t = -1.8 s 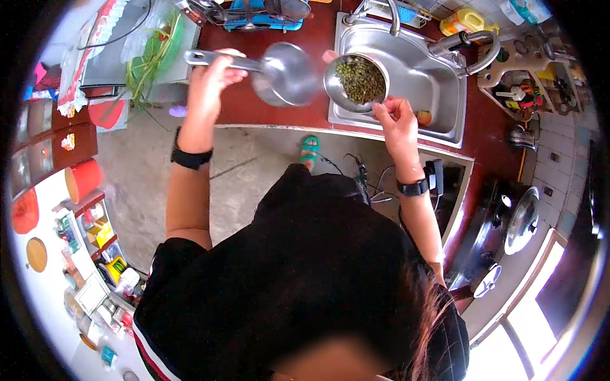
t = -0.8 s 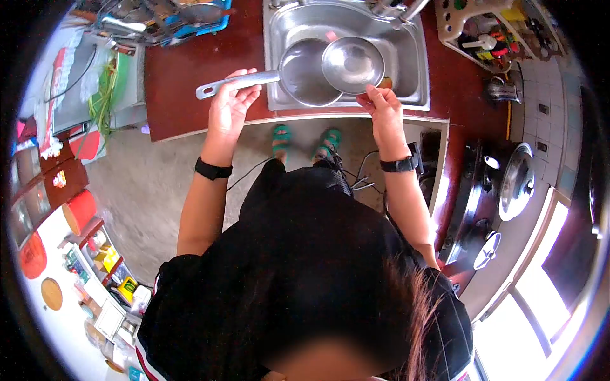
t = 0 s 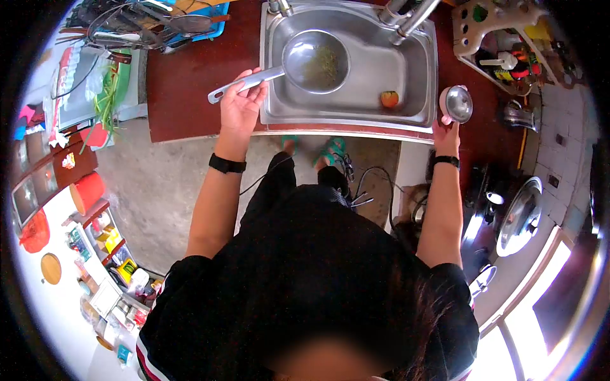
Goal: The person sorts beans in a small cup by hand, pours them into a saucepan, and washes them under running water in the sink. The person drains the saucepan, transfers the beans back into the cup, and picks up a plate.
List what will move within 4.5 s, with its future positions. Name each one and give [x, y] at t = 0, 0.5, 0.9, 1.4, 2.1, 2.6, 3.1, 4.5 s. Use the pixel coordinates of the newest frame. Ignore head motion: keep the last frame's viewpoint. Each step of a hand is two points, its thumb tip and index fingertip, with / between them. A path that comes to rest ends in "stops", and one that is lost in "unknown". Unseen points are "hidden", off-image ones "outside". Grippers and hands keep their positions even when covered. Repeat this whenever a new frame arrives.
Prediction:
steel saucepan with long handle: [314, 63] [284, 54] [280, 47] [295, 42] [298, 50] [305, 56] [314, 53] [311, 62]
green mung beans: [324, 65] [289, 62] [285, 53] [302, 40] [300, 43] [310, 46] [319, 49] [315, 57]
left hand: [240, 82]/[249, 73] [216, 63]/[228, 59] [219, 55]/[230, 52] [225, 53]/[237, 47] [261, 98]/[258, 96] [270, 101]/[266, 100] [270, 96]/[267, 94] [287, 9]/[294, 8]
right hand: [447, 120]/[444, 120] [317, 23]/[314, 12] [295, 7]/outside [311, 64]/[315, 62] [293, 74]/[289, 57] [314, 72]/[314, 57] [301, 75]/[299, 63] [320, 82]/[314, 87]

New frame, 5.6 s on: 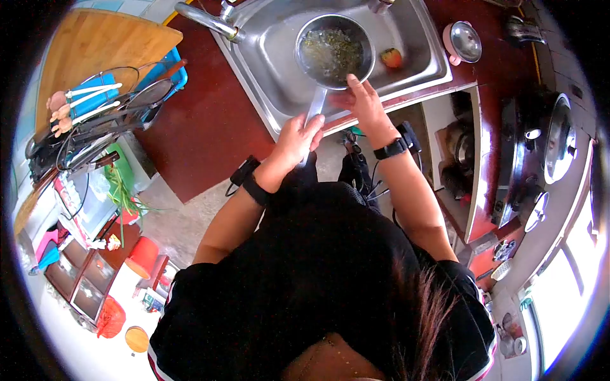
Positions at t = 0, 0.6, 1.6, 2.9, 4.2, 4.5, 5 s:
steel saucepan with long handle: [334, 53] [338, 55] [298, 51] stops
green mung beans: [334, 53] [339, 54] [304, 53] [300, 55] [302, 55] stops
left hand: [323, 117]/[320, 128] [320, 121]/[317, 128] [290, 122]/[284, 124] [288, 125]/[278, 128] [289, 127]/[277, 130] stops
right hand: [350, 76]/[343, 79] [397, 84]/[387, 77] [343, 55]/[332, 53] [336, 55]/[329, 52] [335, 54]/[329, 52] stops

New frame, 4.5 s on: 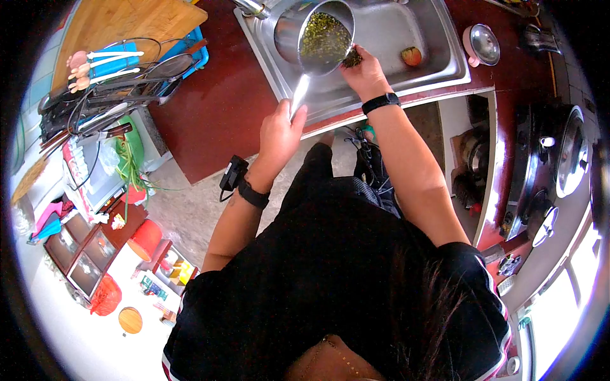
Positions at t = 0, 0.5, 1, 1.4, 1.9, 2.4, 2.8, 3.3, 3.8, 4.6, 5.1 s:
steel saucepan with long handle: [316, 38] [318, 37] [319, 36] [319, 37] [321, 35] [315, 35] [303, 29] [325, 35] [342, 43] [375, 68] [368, 69]
green mung beans: [325, 39] [328, 37] [328, 36] [329, 37] [330, 37] [325, 37] [315, 34] [337, 41] [351, 49] [387, 67] [376, 67]
left hand: [306, 109]/[293, 110] [306, 110]/[293, 112] [305, 110]/[292, 112] [304, 110]/[291, 112] [303, 110]/[290, 111] [301, 106]/[292, 110] [297, 100]/[297, 109] [311, 102]/[310, 112] [322, 104]/[319, 113] [349, 107]/[349, 115] [349, 110]/[349, 118]
right hand: [357, 45]/[350, 42] [359, 45]/[347, 39] [358, 44]/[349, 40] [358, 45]/[351, 41] [359, 44]/[350, 39] [363, 46]/[354, 41] [392, 48]/[379, 35] [401, 55]/[392, 44] [396, 62]/[388, 57] [420, 113]/[418, 108] [405, 65]/[400, 60]

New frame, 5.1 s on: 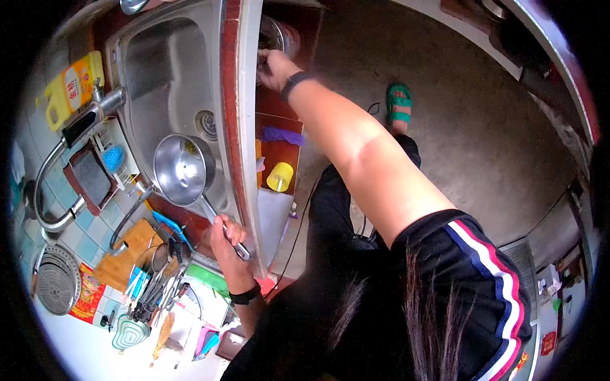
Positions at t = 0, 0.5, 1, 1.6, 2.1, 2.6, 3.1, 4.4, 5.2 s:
steel saucepan with long handle: [184, 170] [180, 168] [172, 178] [145, 217] [149, 215] [144, 209] [145, 210] [147, 207] [166, 176]
green mung beans: [192, 149] [191, 147] [167, 177] [144, 214] [149, 212] [146, 206] [147, 207] [148, 205] [177, 162]
left hand: [215, 218]/[225, 220] [216, 215]/[226, 217] [216, 228]/[223, 232] [192, 262]/[196, 262] [193, 259]/[195, 260] [189, 255]/[192, 258] [190, 256]/[192, 257] [191, 253]/[197, 254] [205, 226]/[214, 231]
right hand: [258, 48]/[251, 50] [242, 50]/[236, 58] [308, 71]/[299, 71] [181, 173]/[181, 175] [175, 170]/[171, 176] [171, 159]/[169, 165] [171, 166]/[169, 168] [185, 160]/[183, 162] [281, 42]/[272, 47]

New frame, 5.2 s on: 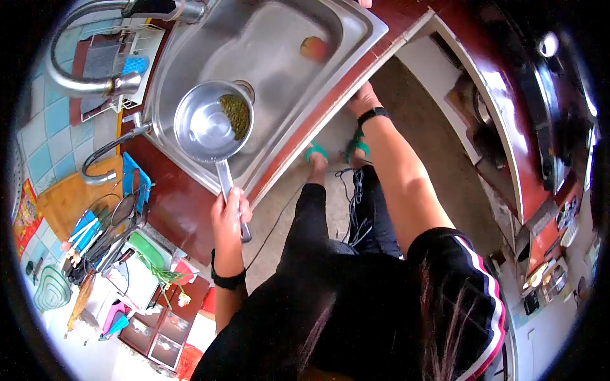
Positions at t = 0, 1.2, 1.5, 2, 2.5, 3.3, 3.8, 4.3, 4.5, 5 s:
steel saucepan with long handle: [213, 121] [210, 133] [223, 138] [216, 133] [224, 129] [186, 141] [157, 165] [158, 160] [159, 156] [159, 154]
green mung beans: [235, 114] hidden hidden [211, 140] [220, 136] [178, 158] [162, 168] [162, 162] [163, 159] hidden
left hand: [235, 188]/[241, 195] [233, 211]/[234, 213] [241, 215]/[239, 215] [224, 216]/[226, 221] [227, 212]/[228, 219] [210, 212]/[215, 220] [183, 212]/[192, 218] [183, 207]/[192, 212] [184, 203]/[193, 210] [185, 202]/[193, 210]
right hand: [349, 71]/[338, 69] [223, 129]/[215, 122] [246, 150]/[250, 128] [219, 150]/[206, 126] [232, 151]/[214, 118] [210, 146]/[186, 143] [120, 138]/[110, 139] [148, 116]/[147, 114] [148, 123]/[148, 120] [156, 130]/[156, 125]

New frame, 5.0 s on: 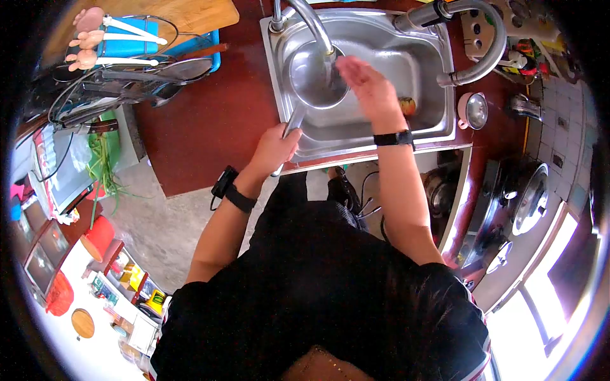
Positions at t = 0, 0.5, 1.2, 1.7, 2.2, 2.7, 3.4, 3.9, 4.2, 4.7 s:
steel saucepan with long handle: [319, 74] [321, 72] [324, 80] [320, 88] [316, 91] [329, 90] [363, 93] stops
green mung beans: hidden hidden [336, 83] [323, 84] [315, 87] [335, 88] [367, 93] stops
left hand: [300, 131]/[296, 143] [303, 129]/[301, 140] [305, 135]/[302, 145] [299, 138]/[294, 149] [294, 143]/[290, 155] [303, 146]/[297, 158] [331, 157]/[320, 160] stops
right hand: [358, 68]/[348, 59] [369, 93]/[364, 82] [372, 64]/[364, 58] [324, 16]/[311, 14] [319, 14]/[303, 7] [381, 63]/[373, 52] [388, 113]/[378, 103] [389, 108]/[380, 98] [384, 103]/[378, 97] [381, 104]/[375, 98]

